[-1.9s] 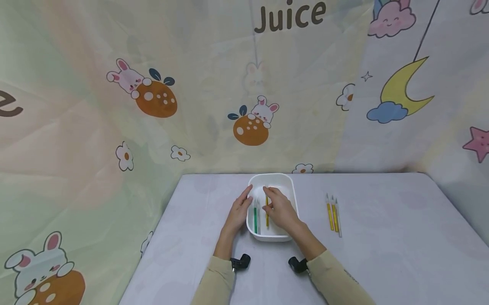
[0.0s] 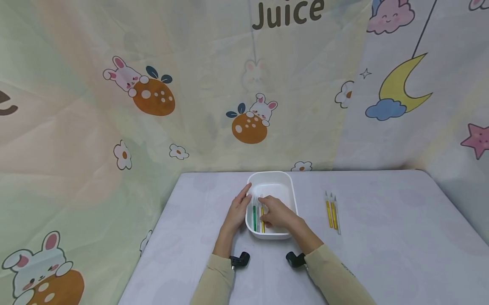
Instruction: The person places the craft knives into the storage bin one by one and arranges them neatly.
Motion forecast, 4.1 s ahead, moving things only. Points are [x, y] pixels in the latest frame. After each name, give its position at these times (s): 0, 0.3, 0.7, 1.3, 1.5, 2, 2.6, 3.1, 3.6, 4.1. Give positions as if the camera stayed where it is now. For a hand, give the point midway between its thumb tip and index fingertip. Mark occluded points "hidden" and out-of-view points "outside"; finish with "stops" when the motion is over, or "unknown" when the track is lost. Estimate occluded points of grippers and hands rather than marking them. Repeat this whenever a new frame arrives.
right hand: [260, 210] [260, 211] [259, 213] [262, 201] [264, 196] [274, 189] [291, 182] [298, 180] [303, 180] [308, 183]

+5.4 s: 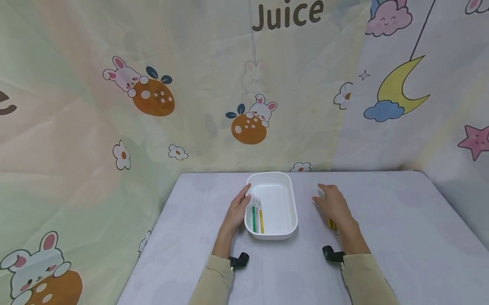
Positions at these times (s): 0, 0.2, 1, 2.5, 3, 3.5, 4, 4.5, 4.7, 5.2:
gold craft knife: [328, 213] [328, 213] [326, 212] [317, 210] [313, 209] [309, 205] [302, 201] [295, 200] [290, 200] [283, 201]
right hand: [319, 192] [319, 193] [323, 197] [315, 195] [312, 191] [308, 187] [302, 185] [294, 183] [290, 183] [282, 185]

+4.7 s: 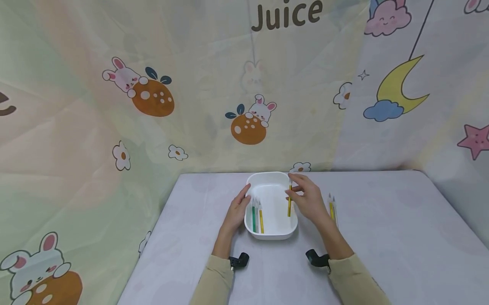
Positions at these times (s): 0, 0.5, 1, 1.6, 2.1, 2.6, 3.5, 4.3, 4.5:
gold craft knife: [290, 200] [283, 201] [278, 201] [274, 204] [269, 205] [267, 211] [267, 216] stops
right hand: [289, 183] [282, 185] [278, 187] [273, 190] [268, 192] [264, 200] [264, 208] [263, 213] [263, 213]

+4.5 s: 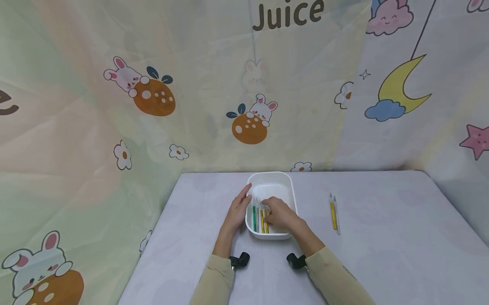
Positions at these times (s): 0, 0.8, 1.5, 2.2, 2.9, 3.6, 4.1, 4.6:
right hand: [264, 213] [264, 202] [271, 186] [285, 181] [300, 178] [311, 181] [319, 185] [327, 191]

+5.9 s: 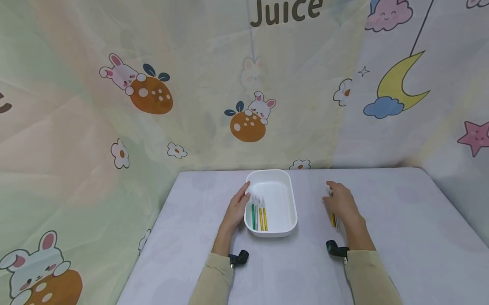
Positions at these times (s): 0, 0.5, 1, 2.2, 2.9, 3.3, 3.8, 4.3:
gold craft knife: [332, 210] [330, 210] [327, 210] [320, 210] [316, 208] [313, 206] [307, 201] [303, 199]
right hand: [328, 191] [327, 193] [324, 196] [317, 196] [315, 192] [312, 190] [306, 183] [302, 181]

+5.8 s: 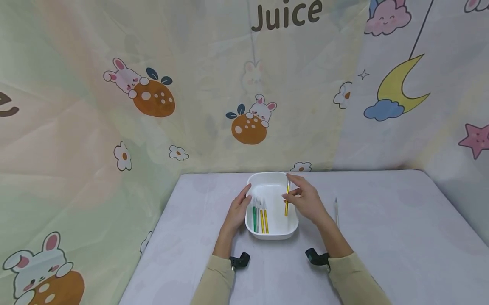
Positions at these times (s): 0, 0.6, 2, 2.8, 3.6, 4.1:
gold craft knife: [287, 199] [280, 201] [269, 208] [269, 210] [268, 215] [269, 217]
right hand: [287, 186] [279, 189] [267, 196] [267, 201] [266, 205] [266, 208]

